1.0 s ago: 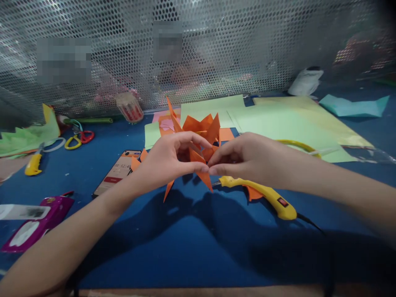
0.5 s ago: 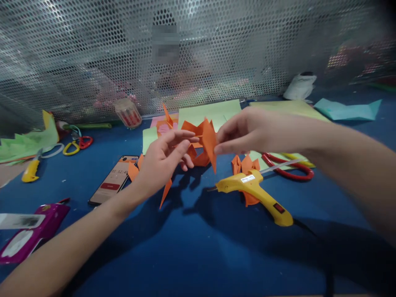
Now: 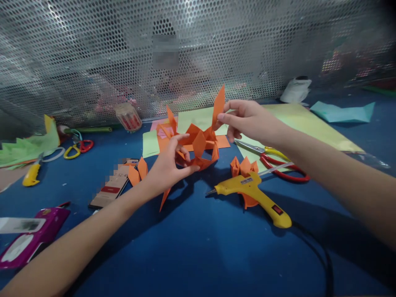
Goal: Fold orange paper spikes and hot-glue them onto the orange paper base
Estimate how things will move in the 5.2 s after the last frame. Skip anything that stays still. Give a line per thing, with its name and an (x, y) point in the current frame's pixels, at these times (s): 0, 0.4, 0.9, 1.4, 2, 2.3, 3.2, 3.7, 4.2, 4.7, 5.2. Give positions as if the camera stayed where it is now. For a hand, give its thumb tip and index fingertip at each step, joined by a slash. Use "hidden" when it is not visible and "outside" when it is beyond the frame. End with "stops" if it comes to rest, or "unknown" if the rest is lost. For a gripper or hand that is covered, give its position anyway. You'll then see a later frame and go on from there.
left hand: (199, 167)/(191, 138) (184, 168)/(184, 143) (184, 159)/(181, 135) (184, 151)/(180, 154) (185, 150)/(178, 152) (184, 150)/(180, 150) (182, 161)/(183, 149) (173, 141)/(167, 136) (206, 212)/(195, 213) (208, 206)/(198, 199) (215, 216)/(201, 196)
right hand: (215, 118)/(219, 122) (210, 130)/(211, 131) (206, 136)/(210, 137) (205, 139)/(206, 139) (201, 147)/(200, 149) (201, 151)/(202, 155) (206, 146)/(206, 152) (207, 155)/(205, 160) (205, 159)/(204, 162) (204, 162)/(204, 162) (206, 163)/(208, 166)

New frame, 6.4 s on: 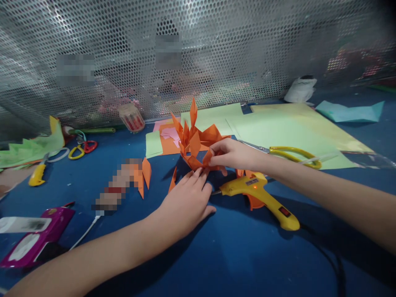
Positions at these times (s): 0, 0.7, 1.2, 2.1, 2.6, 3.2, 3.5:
left hand: (213, 210)/(206, 192) (215, 203)/(211, 184) (214, 203)/(210, 184) (211, 193)/(207, 193) (207, 186)/(208, 191) (205, 185)/(208, 184) (201, 187)/(206, 185)

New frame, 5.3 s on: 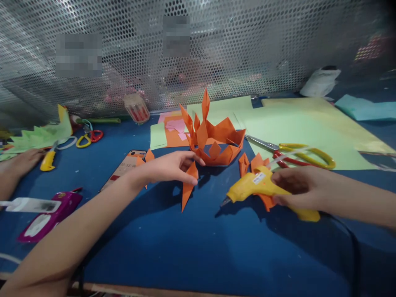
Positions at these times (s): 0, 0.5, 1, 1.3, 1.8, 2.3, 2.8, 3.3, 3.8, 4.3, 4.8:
yellow hot glue gun: hidden (299, 171) (274, 192) (312, 169) (293, 181) (286, 186) (283, 186) (280, 187) (288, 181) (290, 183) (282, 185)
long folded orange paper spike: (189, 185) (213, 190) (212, 195) (218, 193) stops
left hand: (200, 184)/(204, 169) (220, 180)/(212, 178) (219, 185)/(216, 177) (217, 189)/(213, 188) (216, 188)/(221, 185) (216, 189)/(221, 193) (216, 190)/(220, 194) (217, 190)/(220, 194) (215, 188)/(219, 188) stops

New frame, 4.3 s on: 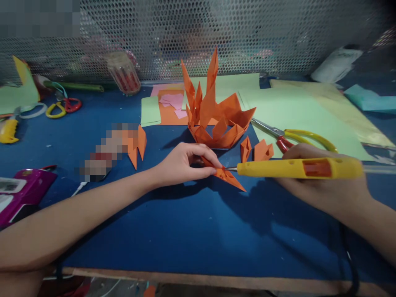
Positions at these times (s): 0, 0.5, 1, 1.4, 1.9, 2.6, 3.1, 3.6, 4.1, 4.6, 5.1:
yellow hot glue gun: (304, 169) (292, 171) (323, 147) (300, 141) (285, 152) (276, 157) (286, 151) (291, 152) (290, 153) (295, 150) (295, 151)
long folded orange paper spike: (226, 175) (226, 176) (225, 172) (236, 177) (239, 187) (239, 185) (244, 174) (243, 173) (245, 175) stops
left hand: (216, 172)/(222, 171) (216, 172)/(221, 171) (221, 180)/(223, 170) (219, 179)/(223, 175) (229, 192)/(214, 167) (234, 179)/(222, 157) (245, 195)/(236, 186) (240, 193)/(236, 183) (238, 198)/(234, 188) (247, 188)/(243, 184) (242, 196)/(238, 190)
right hand: (274, 167)/(287, 169) (279, 165)/(286, 169) (275, 158)/(291, 157) (278, 151)/(273, 164) (254, 180)/(256, 176) (246, 194)/(246, 181) (247, 187)/(249, 169) (247, 191)/(245, 171) (241, 179)/(243, 171) (246, 184)/(251, 174) (245, 183)/(247, 177)

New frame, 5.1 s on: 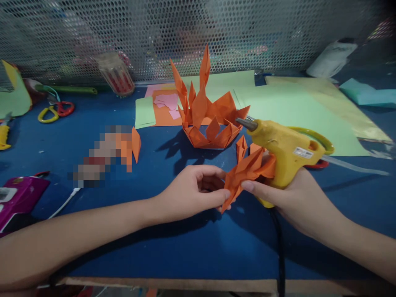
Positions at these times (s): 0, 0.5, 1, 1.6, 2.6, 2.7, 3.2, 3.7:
yellow hot glue gun: (289, 150) (289, 151) (289, 151) (287, 155) (286, 152) (288, 150) (295, 144) (299, 139)
long folded orange paper spike: (240, 177) (244, 174) (243, 176) (242, 180) (245, 180) stops
left hand: (236, 198)/(233, 192) (233, 202)/(226, 195) (239, 200)/(225, 189) (235, 205)/(232, 200) (240, 203)/(230, 210) (240, 201)/(228, 210) (243, 209)/(237, 206) (242, 198)/(248, 194)
right hand: (240, 184)/(242, 177) (238, 184)/(248, 185) (240, 185)/(245, 179) (236, 189)/(242, 183) (239, 186)/(244, 183) (241, 185)/(245, 179) (246, 181)/(255, 173) (254, 170)/(252, 155)

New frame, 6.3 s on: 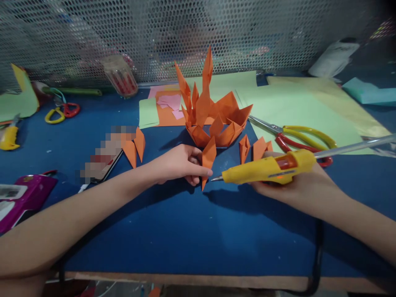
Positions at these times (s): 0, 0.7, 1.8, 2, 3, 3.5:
yellow hot glue gun: (289, 159) (265, 177) (263, 178) (263, 179) (261, 189) (261, 193)
left hand: (216, 176)/(210, 171) (212, 159)/(208, 167) (210, 161)/(205, 164) stops

